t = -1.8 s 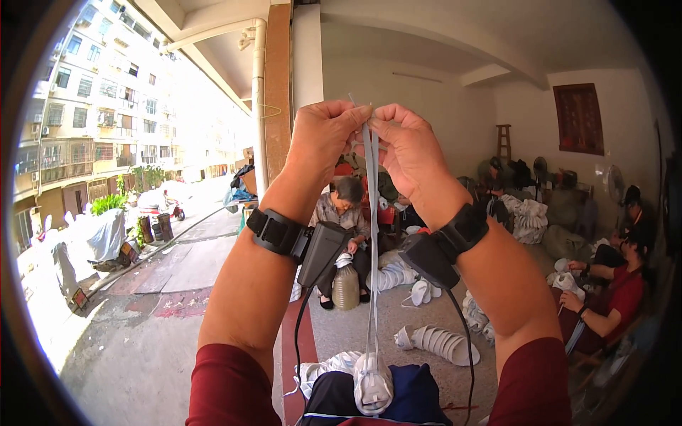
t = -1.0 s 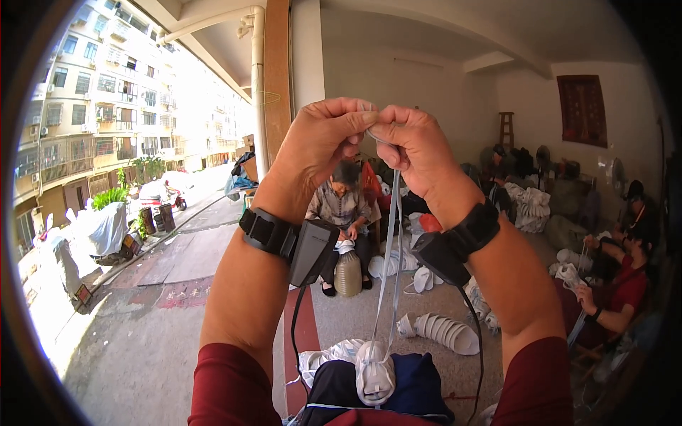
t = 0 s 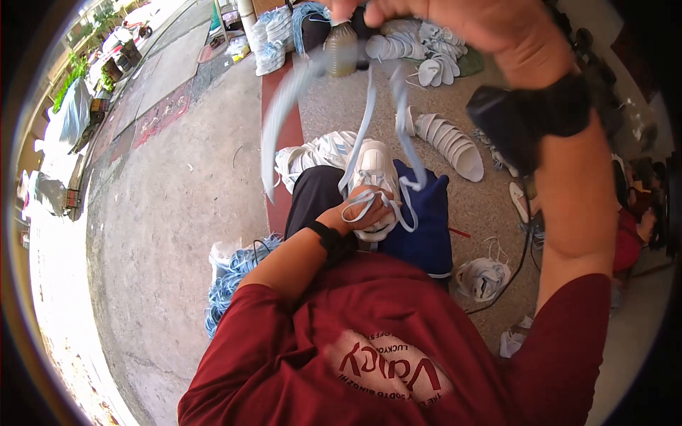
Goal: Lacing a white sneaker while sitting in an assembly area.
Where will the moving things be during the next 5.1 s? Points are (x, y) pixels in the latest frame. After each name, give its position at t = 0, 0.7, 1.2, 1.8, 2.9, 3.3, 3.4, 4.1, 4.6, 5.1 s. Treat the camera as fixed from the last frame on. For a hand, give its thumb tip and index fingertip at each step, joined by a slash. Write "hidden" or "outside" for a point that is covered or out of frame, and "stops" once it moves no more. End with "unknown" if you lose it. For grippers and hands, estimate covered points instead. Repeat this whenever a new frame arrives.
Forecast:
light blue shoelace: (373, 138) (371, 196) (364, 194) (366, 199) (384, 184) (387, 182) stops
left hand: (403, 206)/(398, 205) (404, 221)/(398, 217) (409, 221)/(400, 217) (414, 246)/(397, 244) (198, 247)/(209, 262) (283, 203)/(282, 193) (336, 189)/(339, 176) (178, 273)/(178, 274) (185, 278)/(186, 286) (363, 206)/(355, 209)
right hand: (446, 30)/(436, 36) (395, 180)/(397, 179) (383, 172)/(381, 171) (380, 168)/(385, 164) (489, 235)/(491, 240) (448, 212)/(450, 197) (419, 203)/(416, 189) (542, 296)/(541, 301) (530, 317)/(532, 318) (411, 199)/(417, 198)

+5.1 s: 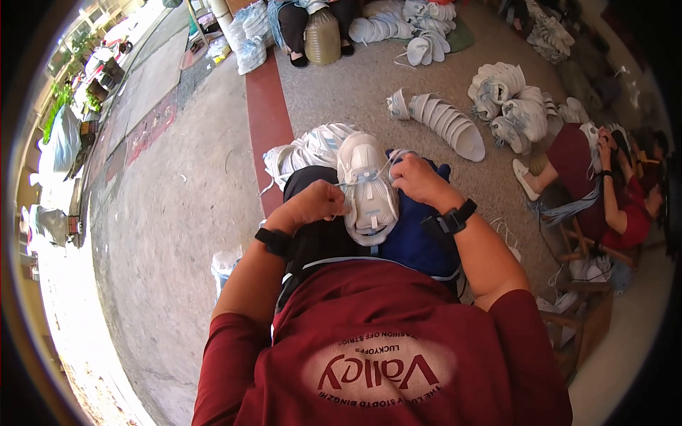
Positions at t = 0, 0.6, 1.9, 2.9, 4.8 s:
left hand: (347, 212)/(338, 216) (342, 184)/(333, 186) (350, 178)/(342, 180) (347, 185)/(347, 184) (359, 181)/(354, 182)
right hand: (396, 195)/(403, 192) (378, 173)/(384, 174) (366, 188)/(367, 189) (380, 244)/(384, 246) (382, 178)/(384, 179)

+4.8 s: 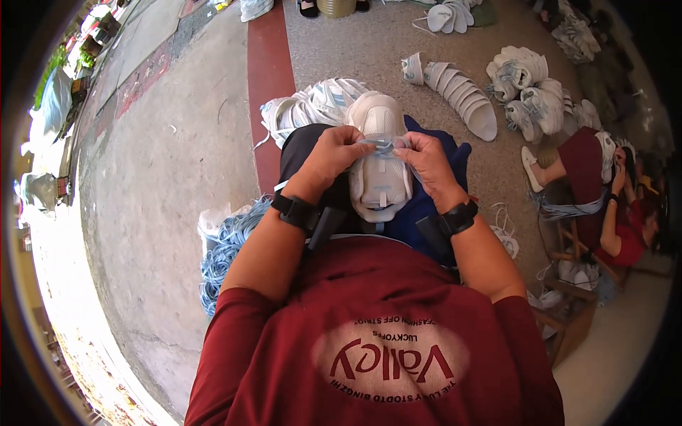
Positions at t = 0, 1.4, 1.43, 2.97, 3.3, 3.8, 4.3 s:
left hand: (370, 147)/(364, 148) (328, 172)/(319, 161) (341, 172)/(330, 155) (227, 225)/(227, 225) (198, 259)/(198, 259) (202, 279)/(198, 283) (255, 201)/(256, 207)
right hand: (397, 147)/(399, 149) (450, 175)/(452, 160) (439, 172)/(443, 153) (497, 215)/(499, 212) (522, 250)/(521, 253) (518, 300)/(518, 303) (499, 267)/(499, 271)

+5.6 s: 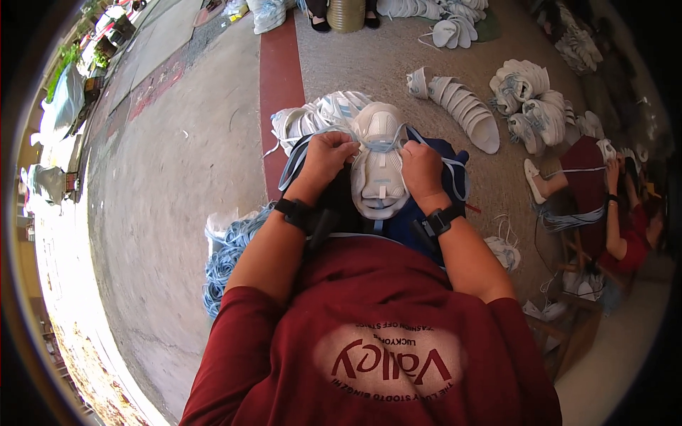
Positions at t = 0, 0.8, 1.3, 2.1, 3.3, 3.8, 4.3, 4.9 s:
light blue shoelace: (379, 146) (376, 145) (370, 142) (412, 157) (382, 151) stops
left hand: (359, 143)/(358, 148) (367, 148)/(359, 150) (358, 157)/(358, 155) (391, 161)/(387, 161) (354, 161)/(348, 150) (360, 145)/(360, 141) (368, 147)/(366, 157) (355, 151)/(346, 147)
right hand: (398, 152)/(407, 155) (386, 157)/(385, 154) (373, 159)/(373, 158) (427, 176)/(429, 181) (407, 156)/(411, 139) (410, 149)/(411, 154) (416, 162)/(419, 173) (427, 170)/(429, 170)

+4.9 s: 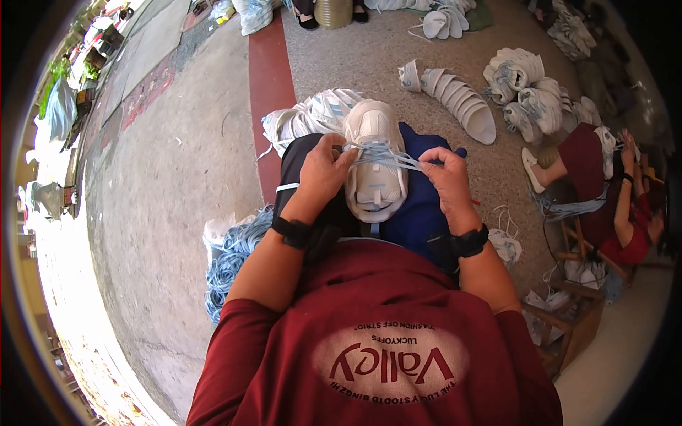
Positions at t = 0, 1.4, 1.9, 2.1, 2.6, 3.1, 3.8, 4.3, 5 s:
light blue shoelace: (377, 153) (375, 152) (377, 147) (374, 152) (375, 148) (374, 148) (373, 147) (370, 147) (360, 146)
left hand: (348, 152)/(338, 148) (182, 236)/(182, 236) (202, 258)/(202, 264) (252, 215)/(253, 222) (347, 162)/(343, 165) (341, 153)/(339, 156) (351, 154)/(351, 153) (358, 155)/(350, 154) (353, 162)/(354, 156)
right hand: (423, 167)/(424, 168) (543, 250)/(545, 256) (527, 278)/(531, 282) (482, 233)/(485, 239) (397, 154)/(404, 159) (394, 153)/(403, 156) (401, 165)/(404, 163) (375, 165)/(379, 167) (364, 165)/(365, 164)

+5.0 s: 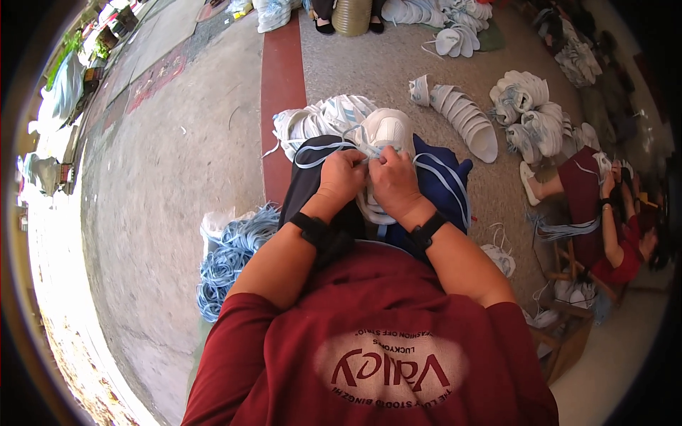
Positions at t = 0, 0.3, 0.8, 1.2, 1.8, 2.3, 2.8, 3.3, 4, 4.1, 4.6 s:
light blue shoelace: (373, 152) (376, 152) (393, 154) (389, 156) (397, 158) (393, 156) (403, 160) (403, 161) (388, 155) stops
left hand: (365, 167)/(366, 161) (360, 170)/(359, 167) (398, 179)/(402, 168) (372, 173)/(370, 176) (380, 182)/(380, 181) (375, 174)/(375, 172) (390, 173)/(388, 171) (395, 178)/(395, 172) (413, 243)/(412, 236) (413, 243)/(411, 236) (397, 235)/(391, 228)
right hand: (375, 171)/(377, 170) (378, 169)/(379, 170) (412, 172)/(410, 170) (413, 171)/(408, 162) (393, 197)/(393, 198) (422, 180)/(419, 172) (424, 178)/(421, 178) (422, 168)/(421, 169) (408, 175)/(407, 175) (408, 175)/(406, 175) (402, 177)/(401, 174)

